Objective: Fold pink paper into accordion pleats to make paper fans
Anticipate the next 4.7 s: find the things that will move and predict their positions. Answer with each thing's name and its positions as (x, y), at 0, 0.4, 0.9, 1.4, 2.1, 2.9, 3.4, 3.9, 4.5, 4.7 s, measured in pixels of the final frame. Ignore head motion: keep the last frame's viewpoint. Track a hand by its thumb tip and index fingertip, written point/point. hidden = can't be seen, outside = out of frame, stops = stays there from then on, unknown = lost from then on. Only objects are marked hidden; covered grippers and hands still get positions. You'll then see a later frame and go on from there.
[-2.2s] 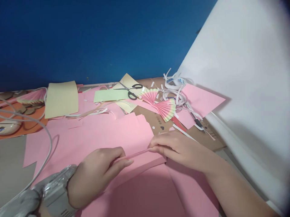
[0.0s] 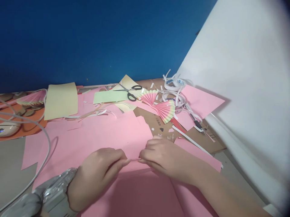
pink paper strip with accordion pleats: (133, 165) (134, 161) (132, 155) (131, 154) (135, 156) (133, 148) (133, 153) (132, 153) (133, 148) (132, 148)
left hand: (128, 158)/(119, 172) (125, 155)/(122, 163) (119, 155)/(119, 153) (118, 153)/(118, 153) (119, 149)/(120, 150) (112, 157)/(123, 157) (123, 155)/(117, 162) (121, 154)/(125, 149) (120, 150)/(120, 154) (118, 151)/(120, 151)
right hand: (140, 158)/(150, 164) (145, 152)/(149, 159) (153, 146)/(151, 152) (155, 145)/(152, 150) (150, 141)/(153, 149) (151, 149)/(154, 157) (155, 159)/(159, 164) (148, 156)/(152, 158) (150, 146)/(147, 148) (149, 146)/(148, 149)

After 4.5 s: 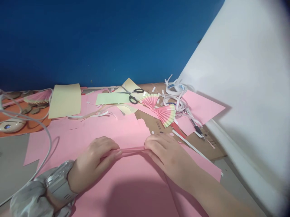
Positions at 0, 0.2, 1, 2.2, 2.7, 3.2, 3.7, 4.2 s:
pink paper strip with accordion pleats: (132, 150) (131, 150) (131, 150) (130, 154) (128, 144) (130, 150) (123, 165) (123, 164)
left hand: (119, 151)/(120, 155) (117, 152)/(119, 153) (117, 154)/(122, 153) (123, 158)/(129, 152) (113, 150)/(117, 148) (102, 156)/(113, 160) (102, 174)/(106, 172) (101, 170)/(104, 175)
right hand: (149, 149)/(147, 151) (148, 149)/(147, 152) (143, 151)/(144, 155) (137, 159)/(139, 159) (162, 138)/(158, 139) (152, 148)/(146, 151) (149, 165)/(144, 169) (151, 164)/(144, 169)

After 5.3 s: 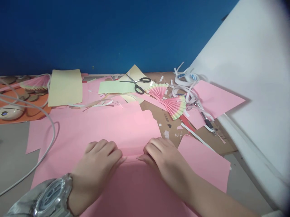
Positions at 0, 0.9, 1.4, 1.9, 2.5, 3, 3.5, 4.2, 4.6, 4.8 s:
pink paper strip with accordion pleats: (132, 156) (130, 154) (128, 154) (129, 150) (131, 157) (132, 167) (133, 169) (145, 149) (140, 147) (139, 147)
left hand: (120, 156)/(118, 162) (121, 152)/(116, 158) (122, 151)/(117, 153) (121, 149)/(122, 149) (125, 153)/(129, 155) (127, 160)/(129, 166) (130, 160)/(129, 168) (139, 147)/(138, 146) (133, 148)/(136, 146) (131, 147)/(137, 145)
right hand: (141, 154)/(149, 159) (142, 152)/(150, 158) (145, 156)/(137, 154) (144, 153)/(140, 155) (134, 156)/(144, 159) (137, 162)/(150, 168) (142, 164)/(160, 172) (147, 146)/(156, 154) (153, 146)/(152, 152) (155, 145)/(149, 151)

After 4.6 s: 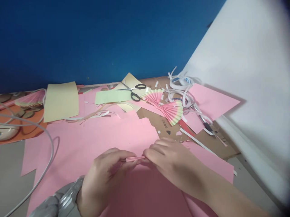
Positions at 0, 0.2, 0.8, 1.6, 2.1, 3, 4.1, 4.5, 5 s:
pink paper strip with accordion pleats: (140, 159) (139, 159) (140, 160) (143, 146) (139, 157) (138, 159) (134, 169) (130, 168) (131, 175)
left hand: (133, 161)/(136, 159) (131, 159)/(136, 157) (134, 161)/(137, 160) (116, 142)/(119, 144) (133, 159)/(136, 151) (130, 161)/(130, 164) (135, 167)/(127, 180) (137, 166)/(133, 175) (140, 172)/(138, 180)
right hand: (154, 156)/(152, 164) (155, 156)/(150, 162) (153, 158)/(148, 163) (152, 146)/(155, 143) (144, 158)/(154, 160) (150, 156)/(155, 157) (148, 165)/(148, 161) (146, 162)/(146, 163) (145, 165)/(148, 169)

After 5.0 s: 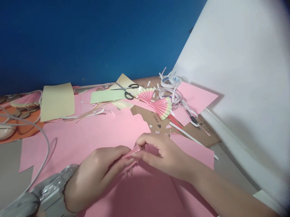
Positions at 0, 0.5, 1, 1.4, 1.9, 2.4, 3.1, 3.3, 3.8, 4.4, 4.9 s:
pink paper strip with accordion pleats: (123, 162) (124, 173) (124, 181) (124, 181) (125, 178) (124, 181) (132, 156) (134, 154) (135, 144) (128, 149) (127, 144)
left hand: (131, 159)/(131, 167) (133, 161)/(129, 176) (132, 155)/(129, 176) (132, 159)/(134, 176) (133, 158)/(127, 174) (134, 159)/(134, 175) (127, 152)/(121, 168) (129, 154)/(122, 169) (124, 151)/(123, 166) (124, 152)/(120, 156) (118, 141)/(120, 145)
right hand: (135, 151)/(138, 155) (134, 154)/(144, 160) (135, 141)/(147, 155) (132, 152)/(142, 159) (130, 148)/(141, 156) (129, 151)/(139, 159) (147, 121)/(156, 131) (149, 120)/(155, 130) (157, 112)/(160, 121) (133, 148)/(138, 148) (136, 140)/(135, 143)

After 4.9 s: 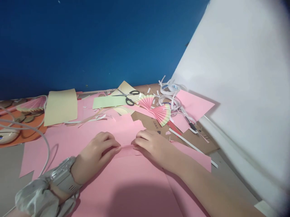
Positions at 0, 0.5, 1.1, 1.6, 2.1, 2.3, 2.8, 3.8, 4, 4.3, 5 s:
pink paper strip with accordion pleats: (127, 149) (128, 147) (130, 149) (126, 153) (128, 154) (127, 157) (125, 172) (124, 168) (124, 167) (125, 165) (123, 168)
left hand: (119, 146)/(121, 150) (119, 146)/(117, 150) (113, 151)/(113, 154) (100, 157)/(101, 156) (132, 170)/(123, 170) (121, 168)/(121, 170) (115, 176)/(115, 179) (111, 168)/(107, 177) (109, 169)/(105, 177) (108, 171)/(104, 178) (107, 166)/(106, 166)
right hand: (137, 146)/(135, 148) (141, 144)/(146, 148) (154, 144)/(154, 150) (154, 148)/(154, 154) (144, 174)/(145, 178) (144, 149)/(134, 146) (135, 171)/(134, 172) (136, 161)/(143, 167) (137, 160)/(145, 164) (139, 155)/(147, 161) (141, 160)/(141, 161)

